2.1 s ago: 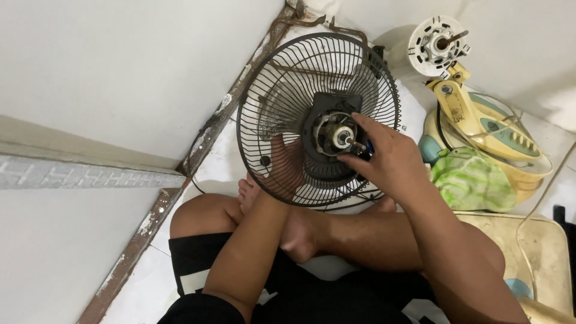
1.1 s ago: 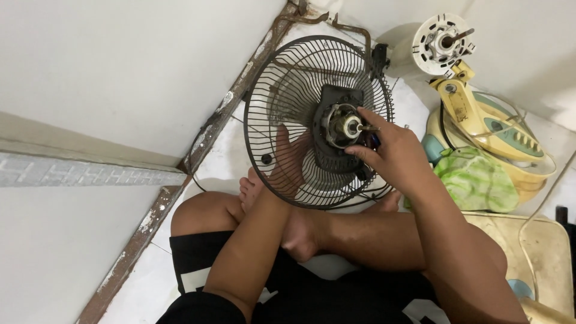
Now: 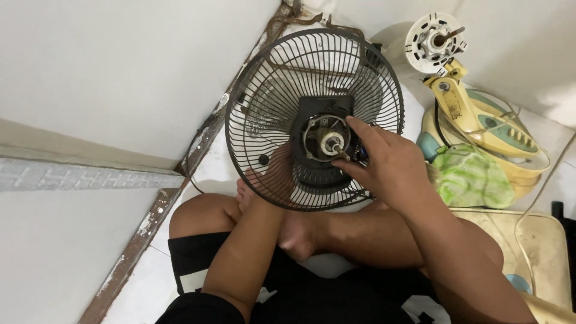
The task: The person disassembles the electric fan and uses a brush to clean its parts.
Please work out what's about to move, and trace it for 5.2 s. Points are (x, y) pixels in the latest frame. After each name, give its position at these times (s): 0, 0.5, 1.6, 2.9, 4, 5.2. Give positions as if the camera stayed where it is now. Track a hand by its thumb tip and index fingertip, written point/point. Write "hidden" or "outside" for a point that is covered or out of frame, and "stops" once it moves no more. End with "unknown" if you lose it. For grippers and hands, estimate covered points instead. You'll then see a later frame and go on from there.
black fan grille with rotor and blades: (315, 120) (316, 121) (306, 112) (196, 133) (271, 123) (277, 130)
yellow paintbrush with blue tip: (362, 153) (363, 153) hidden (409, 142) (403, 142) (401, 142)
left hand: (295, 143)/(304, 136) (288, 143)/(299, 135) (280, 136)/(293, 127) (226, 130)/(240, 117) (253, 146)/(265, 136) (240, 142)/(254, 134)
right hand: (338, 165)/(350, 117) (338, 168)/(356, 129) (372, 151)/(395, 93) (402, 137)/(401, 130) (399, 140)/(398, 132) (396, 140)/(395, 133)

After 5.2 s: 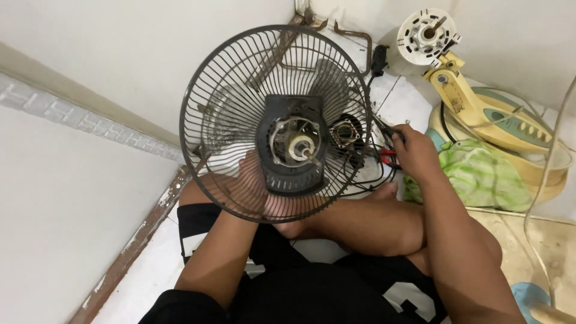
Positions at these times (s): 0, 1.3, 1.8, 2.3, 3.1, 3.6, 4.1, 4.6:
black fan grille with rotor and blades: (277, 126) (211, 54) (276, 109) (280, 121) (291, 123) (288, 123) (288, 126) (277, 119)
yellow paintbrush with blue tip: (400, 139) (399, 143) (398, 142) (397, 141) (371, 128) (354, 141) (424, 129) (422, 131)
left hand: (243, 136)/(256, 129) (194, 53)/(214, 35) (257, 108)/(274, 99) (270, 110)/(287, 102) (250, 144)/(266, 137) (251, 151)/(266, 144) (265, 124)/(282, 117) (260, 129)/(278, 121)
right hand: (394, 137)/(394, 130) (390, 143)/(394, 136) (389, 144)/(393, 135) (391, 147)/(395, 136) (393, 143)/(395, 132) (374, 153)/(376, 146) (448, 139)/(447, 135) (422, 144)/(429, 132)

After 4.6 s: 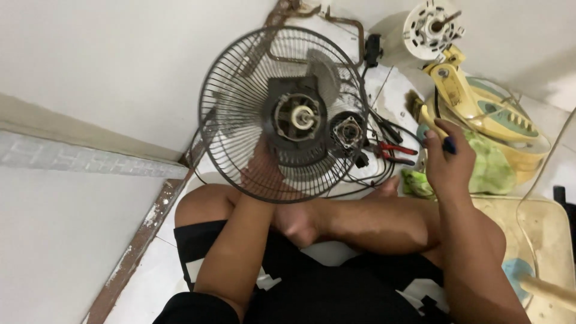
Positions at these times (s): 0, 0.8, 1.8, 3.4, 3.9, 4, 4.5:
black fan grille with rotor and blades: (284, 114) hidden hidden (257, 110) (270, 110) (272, 108) (275, 109)
yellow paintbrush with blue tip: (430, 122) (408, 119) hidden (414, 155) (398, 160) (398, 158) (398, 155)
green checked cloth: (481, 166) (481, 166) (507, 98) (481, 180) stops
right hand: (431, 135)/(437, 123) (403, 132)/(406, 119) (415, 168)/(419, 151) (406, 167)/(413, 148) (394, 177)/(395, 151) (396, 176)/(394, 148) (387, 166)/(395, 151)

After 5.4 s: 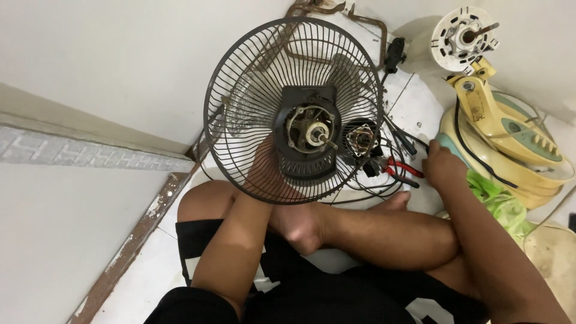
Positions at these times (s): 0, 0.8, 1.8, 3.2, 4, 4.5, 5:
small metal screw: hidden hidden hidden (453, 152) (418, 151) (409, 145) (412, 153)
left hand: (279, 129)/(294, 126) (282, 124)/(300, 121) (272, 124)/(288, 120) (276, 121)/(293, 115) (283, 118)/(299, 112) stops
right hand: (424, 160)/(435, 148) (414, 163)/(415, 147) (411, 162)/(411, 152) (444, 157)/(456, 147) (416, 157)/(425, 146) (409, 151)/(409, 144) (424, 148)/(418, 141)

